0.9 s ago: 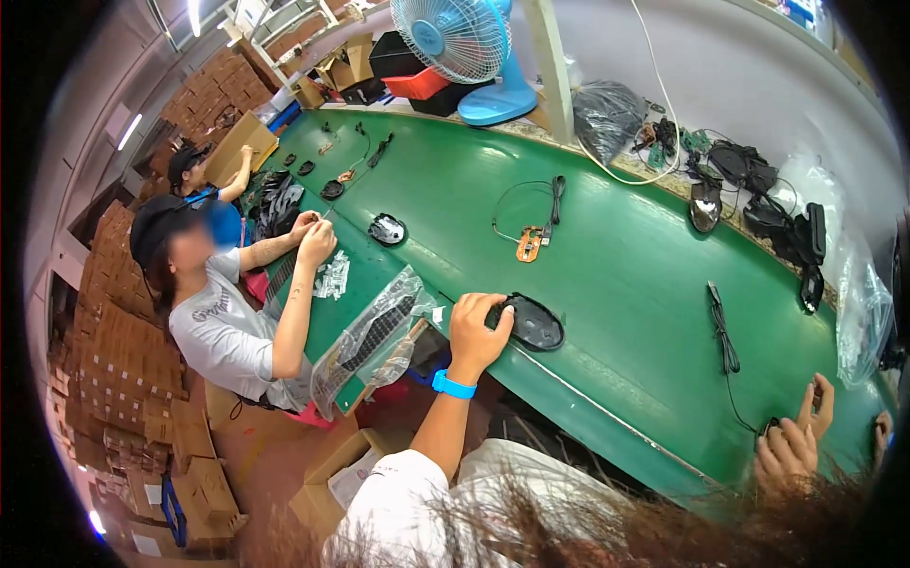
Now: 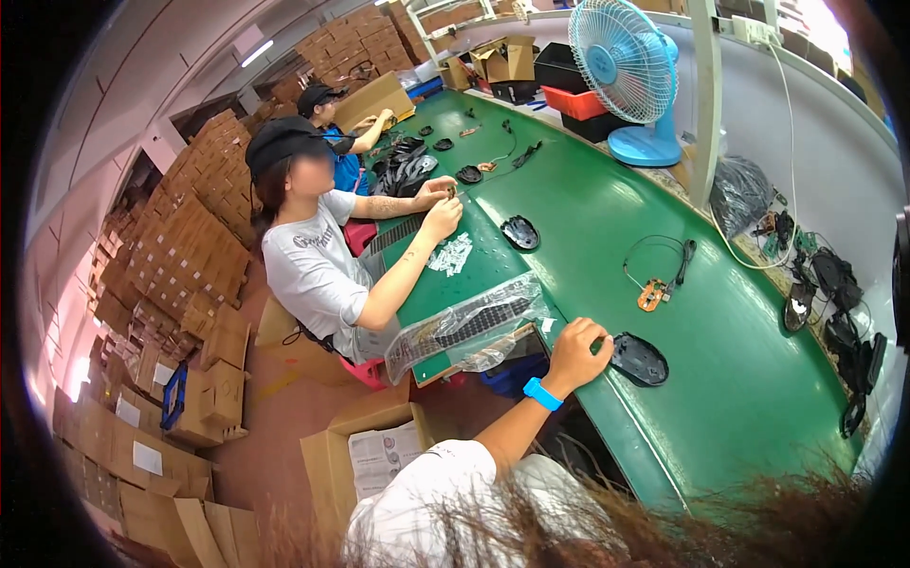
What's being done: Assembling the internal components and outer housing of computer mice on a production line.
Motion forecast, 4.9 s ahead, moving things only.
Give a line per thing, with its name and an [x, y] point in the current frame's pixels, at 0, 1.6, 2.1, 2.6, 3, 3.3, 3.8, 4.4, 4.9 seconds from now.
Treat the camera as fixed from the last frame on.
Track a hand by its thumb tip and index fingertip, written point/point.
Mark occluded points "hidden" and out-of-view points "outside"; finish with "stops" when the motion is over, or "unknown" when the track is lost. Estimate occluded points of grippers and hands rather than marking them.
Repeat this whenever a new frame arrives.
black mouse bottom shell: [638, 359] [638, 359] [638, 359] [638, 359] [638, 359] [638, 359] [638, 359] [701, 400] [689, 396]
small clear plastic lens: hidden hidden hidden hidden hidden hidden [808, 492] [686, 415] [676, 409]
right hand: [817, 502]/[825, 496] [812, 500]/[818, 495] [810, 502]/[817, 495] [811, 499]/[818, 494] [812, 498]/[818, 493] [812, 499]/[818, 494] [812, 506]/[818, 499] [695, 427]/[700, 422] [689, 417]/[695, 410]

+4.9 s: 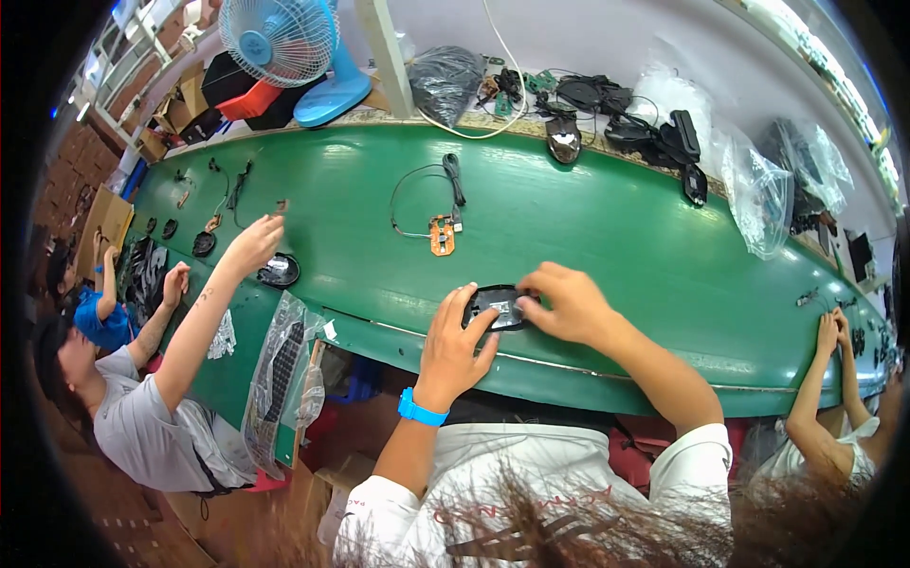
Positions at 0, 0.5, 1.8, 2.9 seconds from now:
black mouse bottom shell: [498, 308] [508, 308] [516, 314] [516, 314]
orange circuit board with USB cable: [442, 236] [442, 236] [453, 239] [533, 274]
left hand: [493, 337]/[494, 310] [496, 343]/[499, 314] [474, 341]/[464, 308] [469, 309]/[471, 298]
right hand: [527, 303]/[526, 293] [647, 294]/[646, 289] [473, 257]/[482, 226] [548, 296]/[547, 275]

